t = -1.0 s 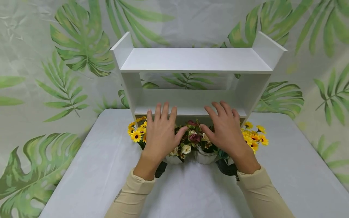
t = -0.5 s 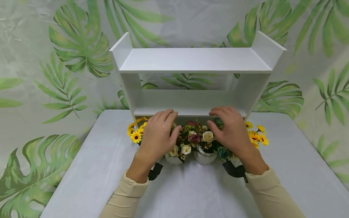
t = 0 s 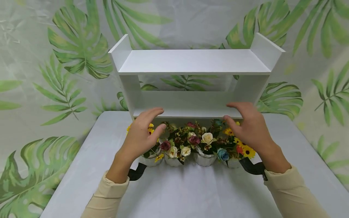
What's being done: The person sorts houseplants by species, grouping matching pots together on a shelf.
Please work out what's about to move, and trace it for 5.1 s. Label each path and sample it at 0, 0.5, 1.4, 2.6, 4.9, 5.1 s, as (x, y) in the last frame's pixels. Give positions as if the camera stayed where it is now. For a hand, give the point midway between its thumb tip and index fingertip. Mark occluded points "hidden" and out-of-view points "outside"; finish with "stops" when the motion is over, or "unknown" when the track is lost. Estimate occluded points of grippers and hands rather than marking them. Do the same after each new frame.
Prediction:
yellow sunflowers in white pot: (240, 147) (240, 147) (240, 147) (240, 147) (247, 145) (255, 145)
left hand: (167, 118) (127, 95) (131, 89) (132, 91) stops
right hand: (227, 113) (241, 109) (250, 113) (274, 139) (244, 146) (251, 147)

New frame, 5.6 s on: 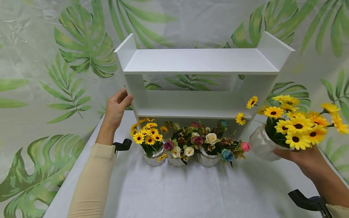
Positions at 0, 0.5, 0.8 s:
yellow sunflowers in white pot: (284, 131) (279, 103) hidden
right hand: (277, 137) (273, 110) unknown

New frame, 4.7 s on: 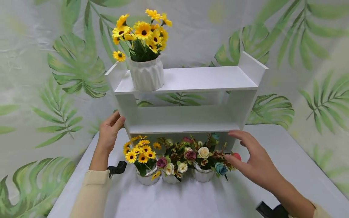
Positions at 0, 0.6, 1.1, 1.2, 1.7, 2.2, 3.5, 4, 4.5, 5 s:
blue, pink and cream roses in white pot: (204, 160) (204, 160) (204, 160) (204, 160) (204, 160) (204, 160) (225, 150) (212, 130) (191, 122) (177, 115)
right hand: (224, 145) (224, 192) (217, 180) (215, 174) (212, 167) (204, 162) (224, 150) (209, 133) (187, 129) (176, 119)

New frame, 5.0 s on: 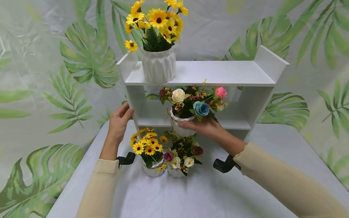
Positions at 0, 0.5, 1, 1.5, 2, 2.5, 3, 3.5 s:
blue, pink and cream roses in white pot: (187, 110) (177, 105) (169, 102) (165, 101) (164, 100) stops
right hand: (185, 114) (175, 112) (170, 106) (167, 104) (165, 102) (162, 102) (173, 116) (211, 131)

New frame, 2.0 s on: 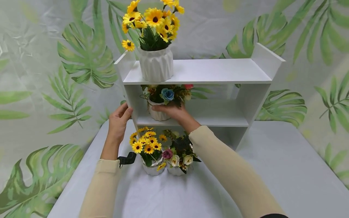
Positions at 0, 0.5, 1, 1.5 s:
right hand: (163, 101) (160, 101) (172, 115) (209, 129)

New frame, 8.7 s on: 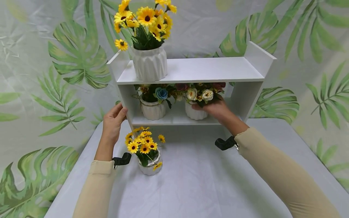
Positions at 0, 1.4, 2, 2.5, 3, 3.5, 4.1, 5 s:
yellow sunflowers in white pot: (146, 153) (146, 153) (146, 153) (146, 153) (146, 153) (146, 153) (145, 152) (161, 152)

